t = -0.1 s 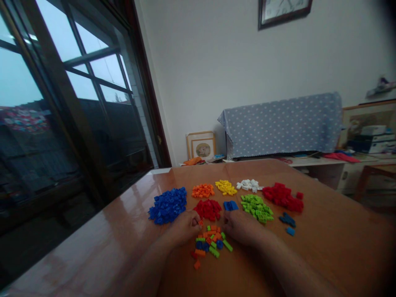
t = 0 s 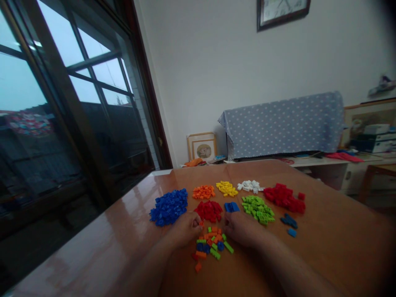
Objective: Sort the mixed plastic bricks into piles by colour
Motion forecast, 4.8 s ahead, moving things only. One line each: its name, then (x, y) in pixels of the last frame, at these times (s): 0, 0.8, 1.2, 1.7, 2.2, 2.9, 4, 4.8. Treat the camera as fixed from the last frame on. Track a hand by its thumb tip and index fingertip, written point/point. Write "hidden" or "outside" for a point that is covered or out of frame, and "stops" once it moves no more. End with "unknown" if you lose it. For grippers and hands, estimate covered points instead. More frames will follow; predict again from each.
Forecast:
small orange brick: (201, 223) (192, 190) hidden hidden hidden hidden hidden hidden
small orange brick: hidden hidden hidden hidden (214, 228) (214, 228) (198, 190) (204, 189)
left hand: (200, 228)/(200, 226) (190, 192)/(191, 191) (193, 190)/(194, 189) (195, 207)/(200, 206) (205, 227)/(211, 226) (210, 226)/(212, 226) (196, 193)/(197, 191) (202, 192)/(204, 192)

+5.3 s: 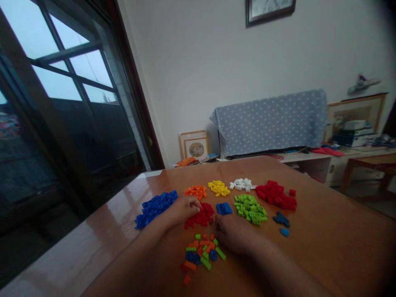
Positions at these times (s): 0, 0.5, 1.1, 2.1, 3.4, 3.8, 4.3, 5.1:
small orange brick: (205, 237) (203, 234) (192, 194) hidden hidden hidden hidden hidden
small orange brick: (212, 237) (212, 237) (212, 237) (212, 237) (212, 237) (208, 230) (190, 201) hidden
left hand: (198, 210)/(200, 210) (201, 233)/(204, 234) (191, 200)/(191, 203) (196, 212)/(200, 211) (205, 237)/(207, 237) (208, 231)/(208, 231) (189, 205)/(191, 205) (189, 192)/(190, 194)

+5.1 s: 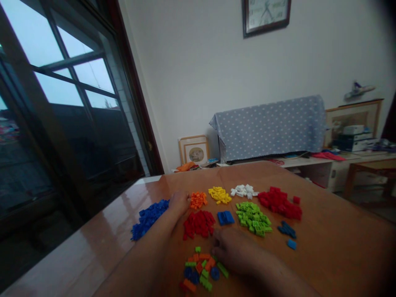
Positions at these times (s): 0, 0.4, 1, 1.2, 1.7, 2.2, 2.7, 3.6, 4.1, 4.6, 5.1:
small lime green brick: (198, 249) (198, 249) (198, 250) (197, 248) (203, 234) (240, 222) hidden hidden hidden hidden hidden
orange brick: hidden hidden hidden hidden hidden (195, 258) (195, 258) (195, 258) (195, 260) (195, 252) (186, 208)
left hand: (189, 200)/(190, 201) (189, 207)/(192, 208) (193, 251)/(204, 253) (193, 249)/(200, 251) (204, 237)/(201, 229) (201, 228)/(200, 223) (199, 227)/(198, 224) (198, 248)/(203, 244) (194, 260)/(198, 258) (194, 260)/(197, 256) (185, 217)/(188, 212)
right hand: (218, 252)/(219, 252) (221, 249)/(220, 252) (223, 251)/(220, 253) (223, 251)/(219, 253) (205, 241)/(203, 239) (238, 214)/(234, 212) (255, 211)/(250, 207) (222, 257)/(215, 262) (221, 257)/(217, 264) (219, 254)/(217, 259) (220, 252)/(219, 257)

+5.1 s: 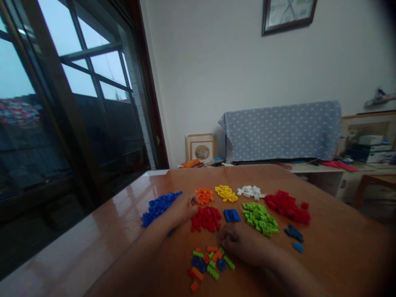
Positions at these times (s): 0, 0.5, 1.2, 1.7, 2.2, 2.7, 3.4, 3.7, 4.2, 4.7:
orange brick: (196, 201) (202, 194) (202, 202) hidden hidden hidden hidden hidden hidden hidden
long lime green brick: (229, 262) (229, 262) (229, 262) (229, 262) (229, 262) (229, 262) (228, 262) (228, 256) (261, 202) (260, 203)
left hand: (194, 209)/(197, 206) (199, 200)/(203, 197) (197, 202)/(203, 203) (202, 205)/(209, 204) (205, 204)/(209, 205) (201, 207)/(204, 210) (194, 240)/(200, 241) (194, 242)/(199, 245) (193, 237)/(195, 240) (192, 237)/(195, 240)
right hand: (228, 245)/(226, 249) (229, 244)/(226, 246) (230, 246)/(226, 248) (231, 244)/(228, 247) (230, 244)/(227, 246) (234, 244)/(230, 247) (235, 265)/(236, 261) (237, 263)/(237, 262) (264, 204)/(266, 209) (262, 203)/(264, 209)

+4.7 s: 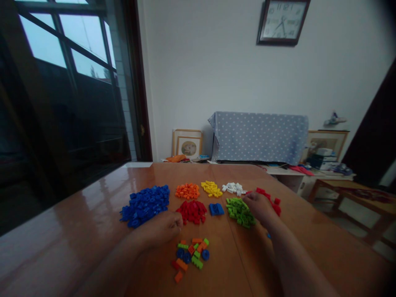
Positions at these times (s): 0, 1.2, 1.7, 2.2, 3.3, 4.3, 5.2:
orange brick: (184, 242) (184, 242) (184, 242) (183, 225) (180, 191) (184, 187) hidden
left hand: (178, 230)/(180, 233) (183, 242)/(182, 243) (181, 231)/(183, 233) (179, 233)/(183, 230) (180, 197)/(182, 196) (183, 190)/(185, 189) (189, 233)/(191, 232)
right hand: (244, 198)/(245, 204) (206, 242)/(206, 243) (208, 238)/(207, 239) unknown

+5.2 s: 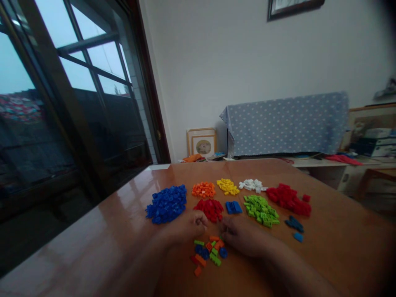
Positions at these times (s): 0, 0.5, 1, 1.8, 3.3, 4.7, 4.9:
long orange brick: (214, 238) (214, 236) (201, 212) (199, 188) hidden hidden hidden
blue brick: (223, 252) (223, 252) (223, 252) (223, 252) (223, 247) (162, 199) (162, 200)
left hand: (205, 230)/(207, 229) (209, 239)/(212, 240) (199, 213)/(200, 215) (199, 187)/(199, 189) (210, 233)/(212, 234) (163, 200)/(164, 206) (163, 201)/(164, 207)
right hand: (228, 237)/(226, 239) (228, 237)/(225, 239) (229, 238)/(226, 238) (230, 237)/(228, 238) (231, 247)/(230, 247) (222, 226)/(221, 227) (222, 226)/(221, 227)

